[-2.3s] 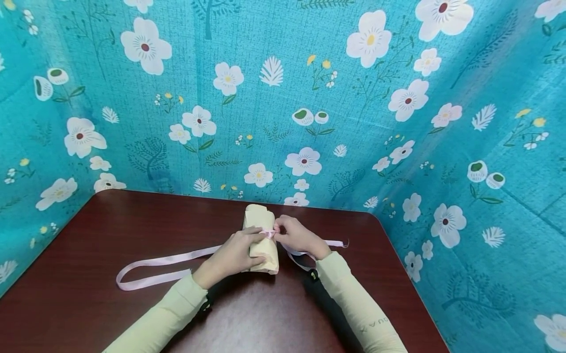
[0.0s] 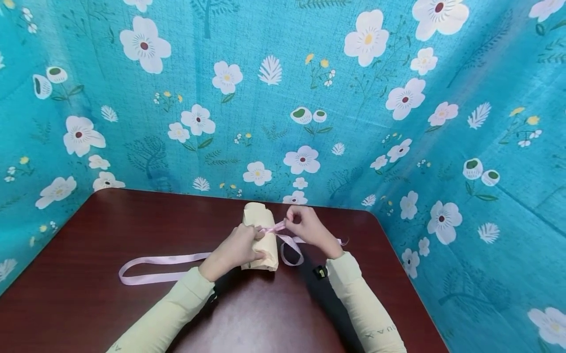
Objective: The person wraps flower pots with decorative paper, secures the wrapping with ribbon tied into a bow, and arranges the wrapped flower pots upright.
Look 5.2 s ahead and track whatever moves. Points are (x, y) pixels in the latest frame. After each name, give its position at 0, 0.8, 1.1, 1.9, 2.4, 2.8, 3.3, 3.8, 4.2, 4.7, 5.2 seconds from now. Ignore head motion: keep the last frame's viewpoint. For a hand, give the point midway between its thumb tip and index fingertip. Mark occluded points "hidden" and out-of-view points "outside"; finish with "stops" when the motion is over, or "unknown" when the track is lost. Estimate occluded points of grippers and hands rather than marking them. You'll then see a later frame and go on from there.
pink satin ribbon: (270, 229) (271, 228) (271, 229) (272, 232) (272, 230) (270, 230) (266, 230) (258, 227) stops
left hand: (270, 249) (270, 249) (271, 248) (270, 246) (271, 245) (271, 245) (266, 241) (246, 237) (236, 228) (229, 230) (222, 236)
right hand: (292, 224) (295, 208) (296, 208) (352, 225) (372, 227) (296, 233) (274, 231) (273, 229) (279, 234) (287, 235) (288, 240)

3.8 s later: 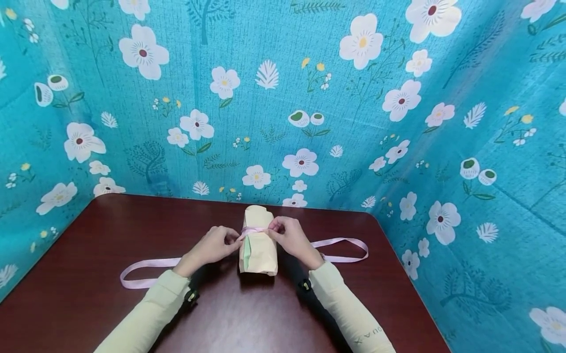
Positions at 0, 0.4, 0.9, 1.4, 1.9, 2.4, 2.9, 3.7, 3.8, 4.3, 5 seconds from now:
pink satin ribbon: (257, 229) (257, 230) (257, 230) (257, 231) (257, 232) (257, 230) (257, 229) (258, 229) (259, 229) (259, 228) (271, 219)
left hand: (245, 240) (235, 231) (228, 233) (222, 239) (220, 245) (216, 259) (235, 237) (254, 195) (255, 196) (258, 198) (271, 220)
right hand: (272, 231) (278, 236) (286, 238) (288, 242) (288, 243) (287, 244) (285, 248) (286, 247) (286, 246) (282, 247) (284, 220)

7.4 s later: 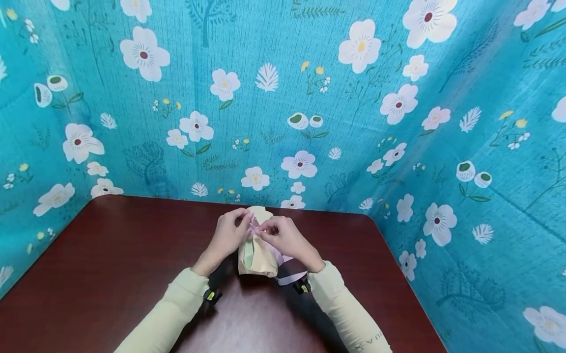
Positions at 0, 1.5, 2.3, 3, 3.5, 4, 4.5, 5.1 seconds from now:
left hand: (258, 216) (257, 217) (256, 216) (255, 214) (249, 210) (243, 211) (233, 218) (216, 230)
right hand: (262, 234) (265, 219) (270, 224) (272, 227) (284, 220) (294, 222) (296, 233) (294, 243)

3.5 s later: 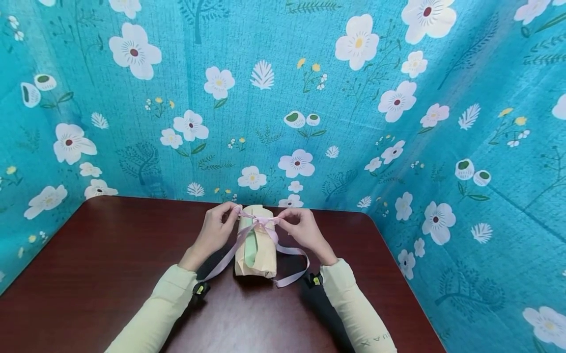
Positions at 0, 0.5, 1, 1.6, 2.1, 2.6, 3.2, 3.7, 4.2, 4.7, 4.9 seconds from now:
pink satin ribbon: (259, 223) (260, 223) (258, 228) (253, 234) stops
left hand: (245, 211) (239, 212) (229, 219) (212, 231) (206, 237) (224, 245) (245, 244) (246, 248) (248, 247) (248, 236) (248, 232)
right hand: (281, 221) (292, 222) (294, 233) (292, 243) (294, 246) (289, 245) (274, 251) (267, 250) (266, 249) (262, 241) (262, 238)

